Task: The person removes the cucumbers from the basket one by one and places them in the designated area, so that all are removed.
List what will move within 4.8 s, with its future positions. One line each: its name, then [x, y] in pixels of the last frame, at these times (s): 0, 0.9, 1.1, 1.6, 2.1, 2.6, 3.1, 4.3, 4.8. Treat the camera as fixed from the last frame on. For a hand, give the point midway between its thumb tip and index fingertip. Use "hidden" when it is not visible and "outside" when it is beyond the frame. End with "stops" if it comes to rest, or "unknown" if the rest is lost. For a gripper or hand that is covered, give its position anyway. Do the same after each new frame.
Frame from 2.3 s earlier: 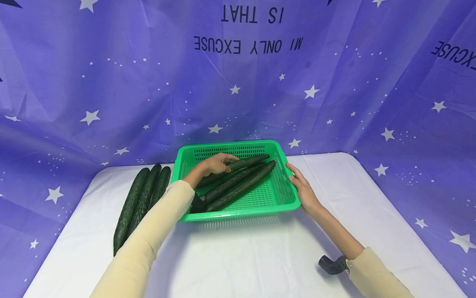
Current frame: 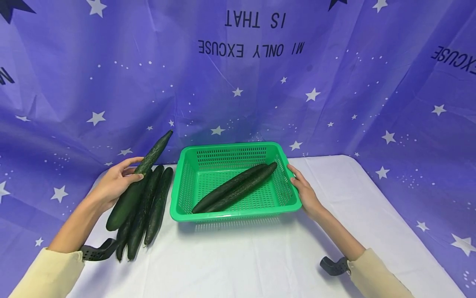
dark green cucumber: [138, 179] [118, 202] [117, 204] [119, 207] stops
left hand: [141, 166] [121, 190] [120, 192] [120, 196] [120, 196] [121, 197] [120, 197] [157, 158] [213, 158]

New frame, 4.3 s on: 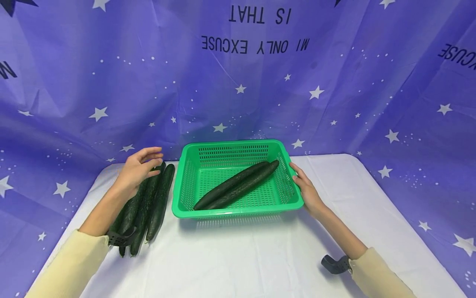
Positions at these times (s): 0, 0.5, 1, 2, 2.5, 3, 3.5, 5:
dark green cucumber: [230, 182] [230, 182] [230, 182] [230, 182] [230, 181] [232, 164] [217, 151] [121, 182]
left hand: [159, 154] [216, 155] [237, 162] [242, 176] [239, 175] [238, 159] [222, 142] [122, 168]

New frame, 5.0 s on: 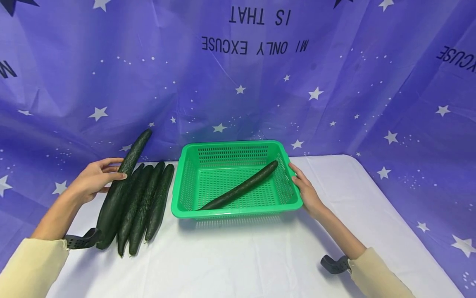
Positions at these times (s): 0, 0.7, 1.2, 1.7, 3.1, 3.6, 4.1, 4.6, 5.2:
dark green cucumber: [120, 181] [105, 197] [109, 201] stops
left hand: [121, 167] [106, 185] [110, 189] [111, 190] [145, 153] [195, 147] [230, 157] [246, 168] [250, 182]

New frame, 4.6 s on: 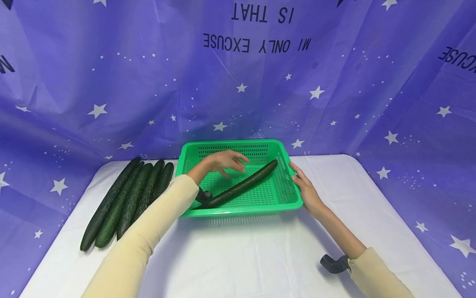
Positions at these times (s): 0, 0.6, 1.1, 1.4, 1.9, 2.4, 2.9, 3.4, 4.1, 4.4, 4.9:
dark green cucumber: [238, 189] [239, 188] [239, 185] [238, 178] [230, 157] [210, 136] [173, 143] [129, 169] [96, 192] [91, 200] [89, 206]
left hand: [246, 167] [250, 181] [248, 178] [247, 170] [235, 143] [211, 121] [173, 124] [130, 143] [99, 166] [97, 174] [100, 179]

